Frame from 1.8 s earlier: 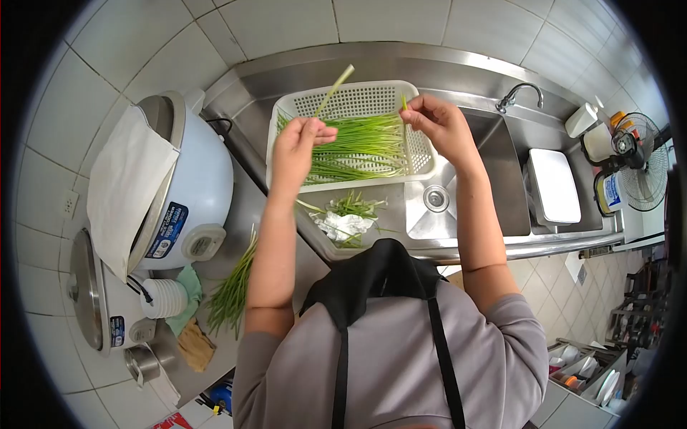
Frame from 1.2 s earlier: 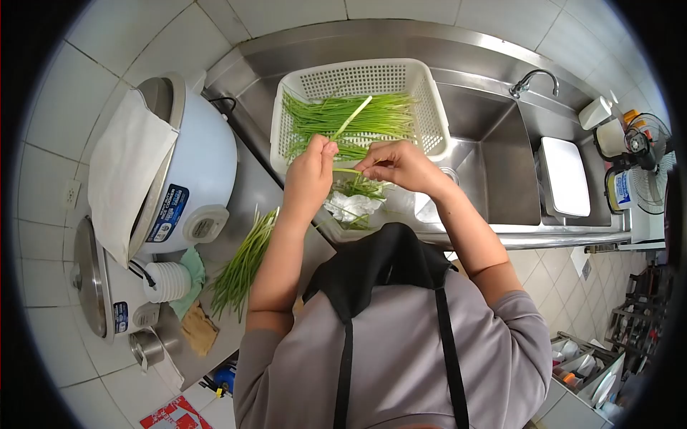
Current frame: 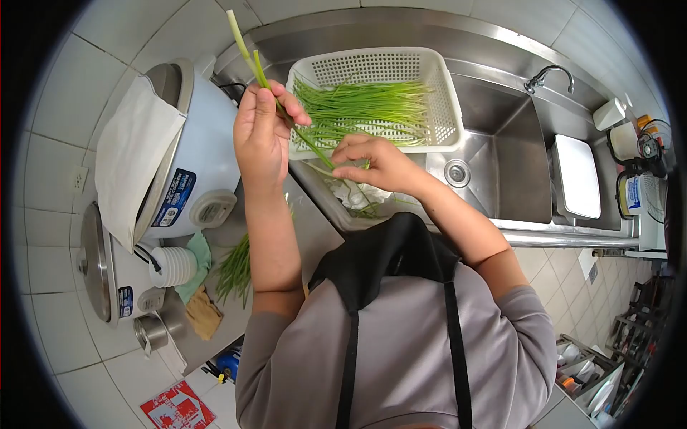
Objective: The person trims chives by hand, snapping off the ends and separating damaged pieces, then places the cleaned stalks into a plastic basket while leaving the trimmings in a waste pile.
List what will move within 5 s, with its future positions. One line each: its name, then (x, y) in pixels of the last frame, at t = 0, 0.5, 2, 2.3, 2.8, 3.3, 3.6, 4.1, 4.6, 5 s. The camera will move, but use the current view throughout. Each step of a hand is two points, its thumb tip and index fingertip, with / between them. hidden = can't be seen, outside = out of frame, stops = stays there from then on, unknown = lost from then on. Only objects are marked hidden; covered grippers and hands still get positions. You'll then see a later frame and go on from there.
chive stalks with a thick pale end: (286, 116) (269, 127) (320, 142) (324, 137) (304, 151) (313, 150) (263, 184) hidden hidden hidden
left hand: (261, 86)/(282, 88) (230, 95)/(251, 95) (317, 142)/(331, 138) (321, 145)/(323, 142) (300, 157)/(304, 154) (310, 160)/(318, 160) (260, 191)/(261, 184) (257, 234)/(241, 223) (274, 234)/(252, 211) (310, 185)/(297, 160)
right hand: (340, 175)/(334, 163) (361, 127)/(359, 134) (320, 125)/(327, 130) (332, 128)/(341, 132) (366, 101)/(367, 107) (340, 147)/(335, 144) (375, 107)/(373, 112) (365, 187)/(372, 186) (402, 118)/(406, 115) (395, 103)/(398, 101)

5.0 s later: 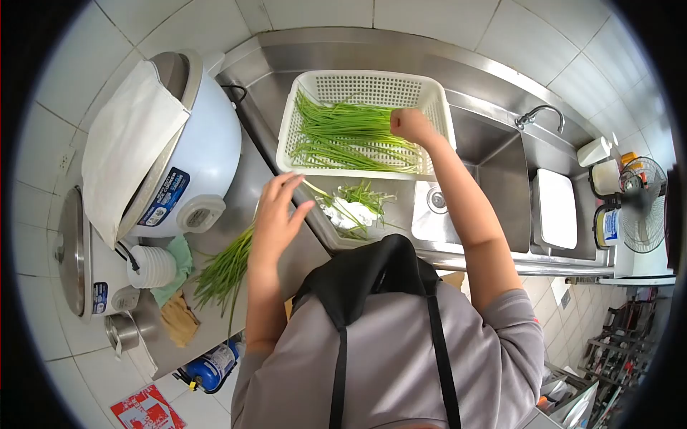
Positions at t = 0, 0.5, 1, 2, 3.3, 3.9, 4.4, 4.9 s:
pair of chive stalks: (370, 124) (379, 121) (377, 119) (371, 116) (312, 114) (291, 108) (321, 117) (305, 119)
left hand: (310, 203)/(300, 176) (379, 127)/(375, 124) (381, 123)/(379, 128) (372, 112)/(369, 116) (298, 73)/(314, 72) (268, 77)/(279, 76) (310, 91)/(321, 92) (273, 89)/(283, 89)
right hand: (395, 129)/(397, 127) (416, 121)/(416, 115) (403, 117)/(404, 112) (405, 115)/(409, 111) (360, 199)/(357, 194) (363, 157)/(355, 161) (379, 144)/(378, 146) (367, 177)/(363, 172)

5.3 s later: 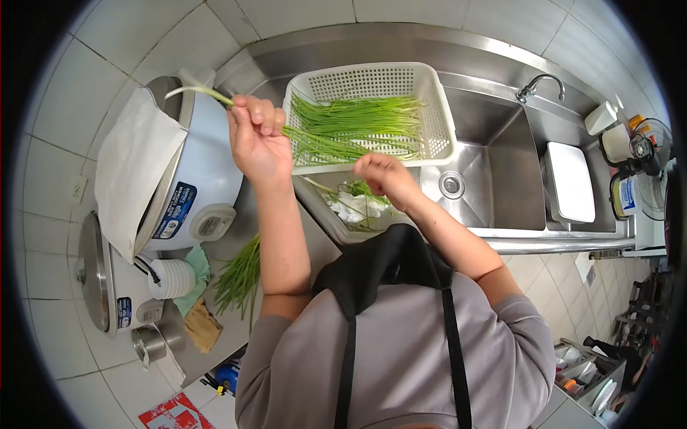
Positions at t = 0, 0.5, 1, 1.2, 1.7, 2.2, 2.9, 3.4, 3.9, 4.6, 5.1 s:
pair of chive stalks: (270, 124) (303, 147) (256, 245) hidden hidden hidden hidden hidden hidden hidden hidden
thin chive stalk: hidden hidden hidden hidden (363, 119) (351, 103) (254, 119) (250, 245) hidden hidden hidden
single green chive leaf: hidden hidden hidden hidden hidden hidden hidden hidden (357, 115) (312, 87) (186, 172)
left hand: (239, 103)/(247, 100) (298, 126)/(307, 119) (255, 244)/(248, 236) (259, 242)/(245, 234) (321, 181)/(317, 158) (369, 90)/(378, 98) (210, 107)/(219, 101) (251, 236)/(250, 236) (282, 197)/(279, 187) (311, 75)/(332, 75) (164, 173)/(184, 168)
right hand: (361, 168)/(359, 171) (367, 114)/(369, 111) (397, 143)/(396, 137) (405, 148)/(400, 139) (397, 121)/(401, 120) (416, 52)/(414, 48) (364, 132)/(358, 135) (379, 136)/(380, 132) (384, 124)/(385, 120) (360, 116)/(356, 115) (347, 140)/(337, 148)

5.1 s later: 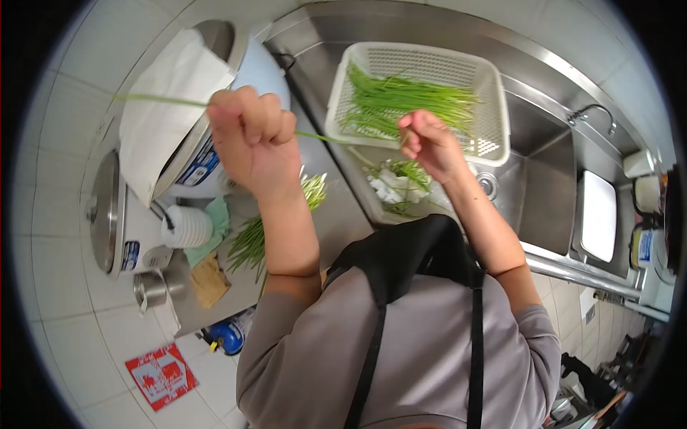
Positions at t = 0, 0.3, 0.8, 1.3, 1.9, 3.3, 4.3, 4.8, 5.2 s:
single green chive leaf: (242, 113) (257, 181) (271, 215) hidden hidden hidden hidden hidden hidden
small bunch of chive stalks: hidden hidden hidden (404, 111) (409, 88) (414, 76) (395, 84) (327, 82) (346, 87)
left hand: (213, 109)/(242, 107) (270, 170)/(277, 159) (279, 205)/(276, 192) (342, 162)/(344, 142) (427, 89)/(422, 89) (419, 64)/(420, 71) (386, 51)/(402, 61) (290, 35)/(301, 40) (317, 64)/(325, 72)
right hand: (414, 119)/(401, 124) (415, 188)/(413, 170) (431, 126)/(428, 121) (426, 114)/(426, 118) (491, 46)/(492, 29) (482, 71)/(477, 70) (498, 70)/(490, 64) (403, 163)/(395, 160) (421, 127)/(417, 131)

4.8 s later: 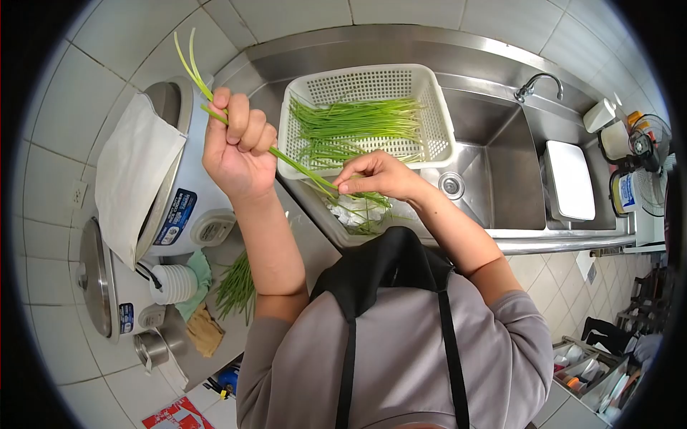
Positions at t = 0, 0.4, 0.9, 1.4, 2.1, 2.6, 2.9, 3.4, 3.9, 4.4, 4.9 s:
small bunch of chive stalks: (253, 135) (260, 142) (292, 141) (344, 138) (352, 153) (253, 229) (246, 257) hidden hidden hidden hidden
leafy chive stalk with a white end: hidden hidden hidden hidden hidden hidden hidden hidden (358, 138) (328, 114) (270, 94)
left hand: (211, 104)/(219, 109) (233, 128)/(240, 133) (270, 121)/(283, 121) (347, 133)/(353, 136) (349, 144)/(362, 140) (260, 221)/(262, 221) (250, 255)/(249, 245) (257, 238)/(251, 225) (337, 155)/(339, 145) (344, 91)/(348, 87) (232, 72)/(246, 57)
right hand: (343, 189)/(337, 187) (357, 150)/(354, 154) (342, 208)/(341, 199) (352, 119)/(352, 113) (363, 83)/(361, 79) (405, 86)/(396, 86) (385, 120)/(383, 120) (380, 160)/(380, 155) (389, 140)/(385, 134) (370, 73)/(360, 71) (346, 154)/(342, 153)

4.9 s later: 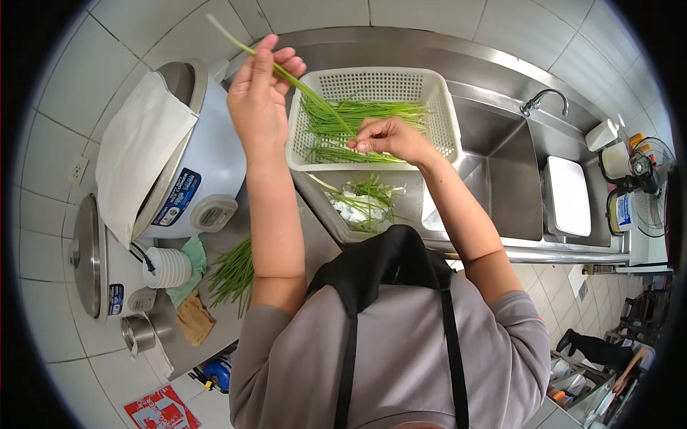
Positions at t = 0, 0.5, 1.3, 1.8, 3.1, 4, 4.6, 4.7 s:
leafy chive stalk with a white end: (292, 80) (288, 87) (317, 135) (245, 218) hidden hidden hidden hidden
long chive stalk with a white end: hidden hidden hidden hidden (316, 95) (250, 161) (300, 171) (304, 174)
left hand: (260, 52)/(274, 40) (244, 57)/(256, 42) (317, 113)/(315, 95) (260, 201)/(261, 193) (300, 73)/(323, 73) (151, 146)/(160, 148) (295, 150)/(304, 119) (298, 150)/(307, 122)
right hand: (358, 147)/(354, 146) (365, 124)/(360, 126) (356, 178)/(355, 173) (381, 141)/(383, 136) (370, 108)/(358, 110) (357, 184)/(351, 194) (350, 187)/(349, 171) (353, 174)/(351, 161)

